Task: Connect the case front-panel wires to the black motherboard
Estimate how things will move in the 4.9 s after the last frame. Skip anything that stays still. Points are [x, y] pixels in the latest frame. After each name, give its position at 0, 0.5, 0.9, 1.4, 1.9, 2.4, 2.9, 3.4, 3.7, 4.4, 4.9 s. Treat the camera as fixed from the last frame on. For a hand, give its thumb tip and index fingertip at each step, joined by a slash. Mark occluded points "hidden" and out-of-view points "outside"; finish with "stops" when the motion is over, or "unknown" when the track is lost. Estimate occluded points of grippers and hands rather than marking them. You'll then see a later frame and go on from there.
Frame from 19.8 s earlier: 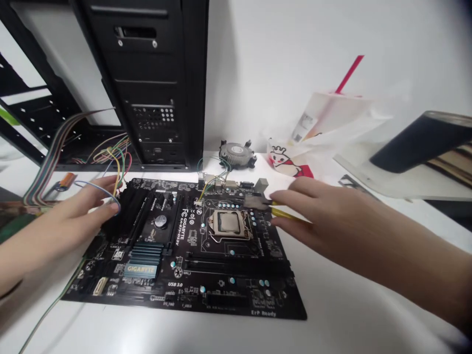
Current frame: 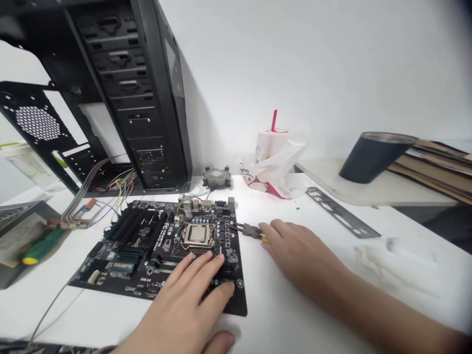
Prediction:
left hand: [221, 322]/[230, 287] [242, 270]/[230, 239] [249, 279]/[234, 239] [248, 282]/[238, 234] [249, 285]/[239, 234] [247, 283]/[239, 235] [247, 284]/[239, 235] [258, 280]/[232, 210] [255, 280]/[232, 210] stops
right hand: [267, 241]/[263, 236] [266, 242]/[275, 247] [266, 236]/[275, 245] [261, 237]/[270, 236] [263, 235]/[272, 236] [265, 234]/[270, 234] [264, 234]/[268, 233] [259, 235]/[268, 236] [261, 234]/[268, 232] [262, 232]/[268, 239] [263, 233]/[267, 235]

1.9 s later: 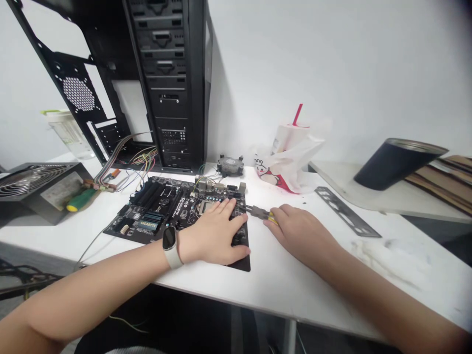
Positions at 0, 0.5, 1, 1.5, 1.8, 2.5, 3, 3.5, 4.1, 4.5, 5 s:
left hand: [250, 254]/[246, 215] [248, 252]/[245, 216] [248, 253]/[246, 216] [258, 251]/[242, 193] [256, 251]/[242, 193] [255, 249]/[243, 196] stops

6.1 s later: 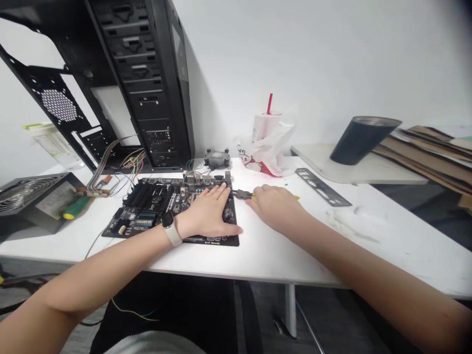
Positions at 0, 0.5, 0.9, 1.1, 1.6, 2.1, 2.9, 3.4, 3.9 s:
yellow-handled pliers: [253, 197] [253, 197] [254, 199] [257, 198] [263, 197] [274, 194] [288, 190] [264, 187] [264, 187]
black motherboard: [176, 208] [176, 208] [176, 208] [176, 208] [180, 210] [183, 212] [171, 208] [180, 215] [154, 210]
right hand: [249, 200]/[260, 199] [249, 199]/[257, 199] [252, 204]/[255, 201] [256, 204]/[256, 199] [267, 206]/[261, 197] [283, 200]/[275, 195] [285, 173]/[281, 171] [267, 173]/[270, 167] [206, 167]/[204, 159]

